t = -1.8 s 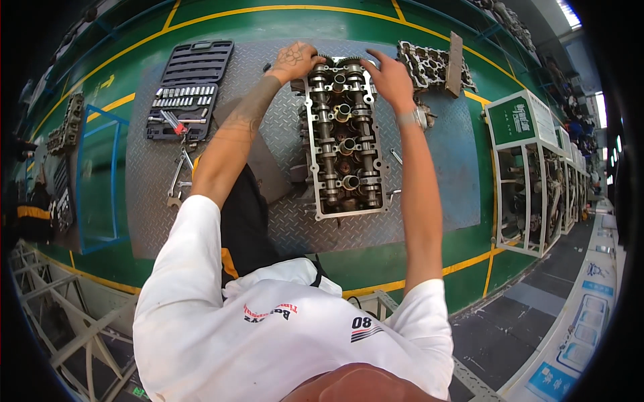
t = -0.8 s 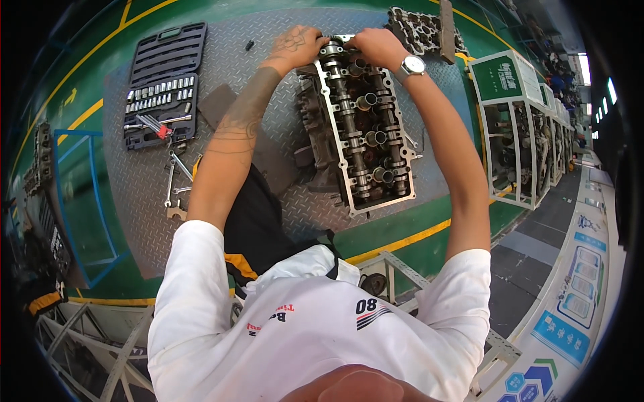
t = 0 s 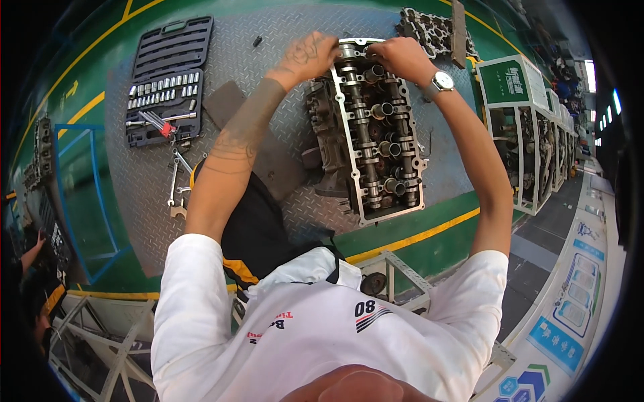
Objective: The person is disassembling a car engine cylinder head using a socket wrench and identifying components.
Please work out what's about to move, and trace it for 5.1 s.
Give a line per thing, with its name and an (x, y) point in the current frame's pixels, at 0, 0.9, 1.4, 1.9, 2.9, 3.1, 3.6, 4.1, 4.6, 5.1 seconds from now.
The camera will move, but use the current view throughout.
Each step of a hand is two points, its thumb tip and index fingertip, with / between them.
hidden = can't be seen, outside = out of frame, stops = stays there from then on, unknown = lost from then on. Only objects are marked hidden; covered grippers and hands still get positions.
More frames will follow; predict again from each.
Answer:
left hand: (339, 51)/(329, 45) (343, 57)/(338, 44) (360, 60)/(360, 49) (366, 62)/(371, 58) (360, 24)/(351, 29) (336, 24)/(335, 28) (357, 38)/(344, 36) (379, 45)/(372, 40) (381, 27)/(374, 32) (376, 46)/(373, 40)
right hand: (380, 59)/(371, 49) (380, 61)/(371, 57) (379, 57)/(378, 50) (394, 62)/(400, 54) (387, 57)/(383, 60) (397, 66)/(389, 66) (402, 51)/(404, 50) (405, 45)/(403, 47) (416, 44)/(406, 52) (407, 54)/(407, 50)

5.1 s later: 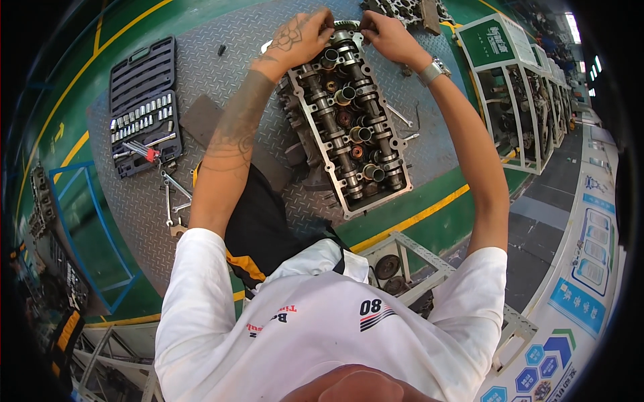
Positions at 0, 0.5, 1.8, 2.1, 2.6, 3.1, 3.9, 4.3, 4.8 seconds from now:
long metal camshaft bearing cap: (335, 40) (335, 40) (335, 40) (335, 40) (331, 41) (327, 43) (311, 46) (341, 13) (458, 143)
left hand: (328, 30)/(324, 24) (339, 30)/(333, 25) (326, 34)/(318, 30) (332, 39)/(323, 34) (334, 38)/(327, 31) (335, 36)/(325, 31) (322, 48)/(306, 27) (339, 20)/(326, 7) (418, 141)/(418, 104)
right hand: (364, 30)/(365, 26) (354, 28)/(361, 28) (344, 30)/(356, 33) (338, 32)/(356, 35) (352, 30)/(366, 29) (340, 32)/(363, 36) (335, 30)/(363, 36) outside (448, 127)/(444, 127)

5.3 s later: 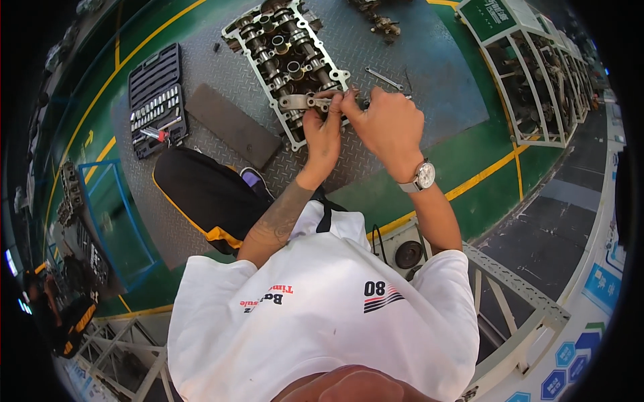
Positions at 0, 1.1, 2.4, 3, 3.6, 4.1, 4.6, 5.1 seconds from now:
long metal camshaft bearing cap: (318, 102) (357, 156) (359, 165) (350, 176) (346, 180) (436, 207) (510, 379) (463, 399)
left hand: (332, 96)/(338, 95) (346, 142)/(365, 153) (349, 165)/(351, 159) (334, 152)/(342, 151) (340, 172)/(343, 153) (381, 185)/(386, 173) (366, 179)/(364, 184) (358, 176)/(356, 181)
right hand: (347, 96)/(377, 112) (366, 159)/(368, 150) (376, 171)/(367, 175) (367, 185)/(359, 185) (357, 193)/(354, 194) (440, 214)/(419, 224) (520, 373)/(506, 377) (474, 391)/(462, 399)

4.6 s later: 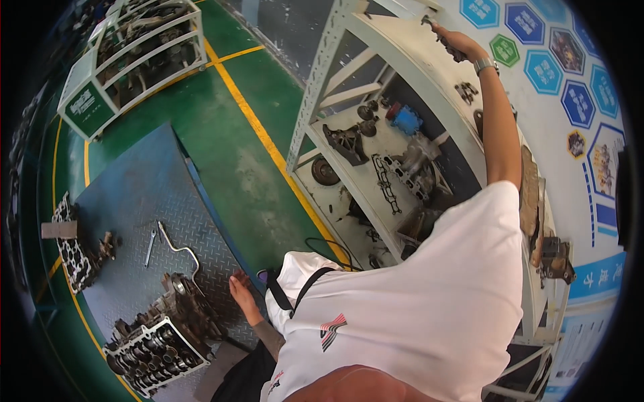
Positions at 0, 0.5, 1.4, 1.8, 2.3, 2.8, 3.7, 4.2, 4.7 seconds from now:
long metal camshaft bearing cap: (443, 38) (476, 84) (372, 13) (371, 10) hidden hidden hidden hidden hidden
steel camshaft with gear: (159, 373) (159, 373) (159, 373) (159, 373) (159, 373) (159, 373) (159, 373) (159, 373) (156, 395)
left hand: (231, 277)/(239, 272) (233, 280)/(240, 277) (229, 293)/(235, 290) (229, 301)/(234, 297) (235, 293)/(240, 291) (243, 303)/(247, 301) (136, 390)/(132, 394) (126, 383)/(128, 385) (134, 399)/(131, 400)
right hand: (432, 27)/(440, 45) (465, 76)/(476, 87) (369, 14)/(377, 13) (371, 16)/(374, 15) (325, 215)/(325, 217) (323, 229)/(322, 232) (201, 271)/(201, 274) (219, 305)/(219, 303) (182, 379)/(163, 370)

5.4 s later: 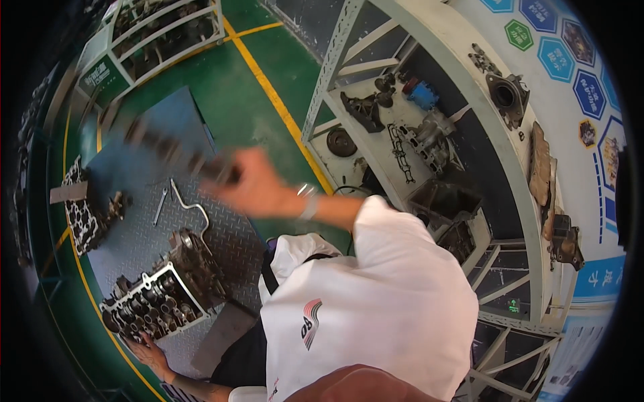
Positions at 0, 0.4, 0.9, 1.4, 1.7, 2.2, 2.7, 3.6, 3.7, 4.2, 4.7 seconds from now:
steel camshaft with gear: (181, 156) (449, 5) (475, 53) (481, 52) hidden hidden hidden hidden hidden hidden hidden
cranked speed handle socket wrench: (197, 207) (197, 207) (197, 207) (197, 207) (197, 207) (194, 202) (202, 189) (128, 222) (124, 224) (113, 268) (92, 293)
left hand: (140, 335)/(123, 339) (151, 323)/(137, 326) (153, 324)/(140, 326) (160, 325)/(142, 328) (160, 327)/(145, 326) (166, 310)/(159, 308) (170, 321)/(155, 315) (135, 241)/(152, 261) (130, 240)/(145, 257) (87, 278)/(92, 273) (93, 300)/(92, 296)
right hand: (207, 189)/(215, 177) outside (466, 35)/(469, 40) (455, 16)/(464, 20) outside (206, 228)/(200, 227) (207, 200)/(213, 192) unknown

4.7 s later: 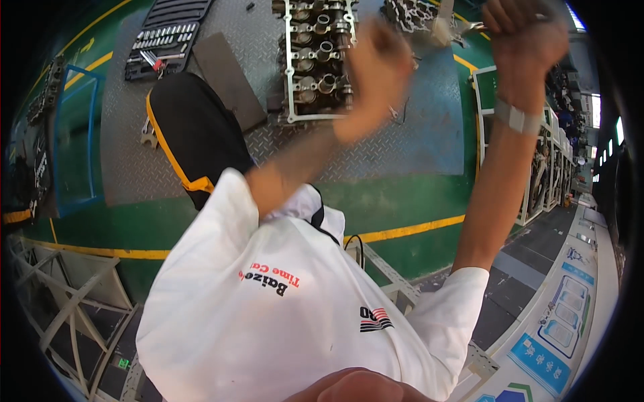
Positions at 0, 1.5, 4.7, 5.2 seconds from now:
cranked speed handle socket wrench: (428, 38) (408, 4) (407, 74) (439, 27)
left hand: (426, 36)/(421, 32) (425, 25)/(402, 5) (465, 84)/(457, 61) (450, 46)/(442, 45)
right hand: (545, 4)/(540, 35) outside (543, 29)/(530, 62) (537, 8)/(536, 35)

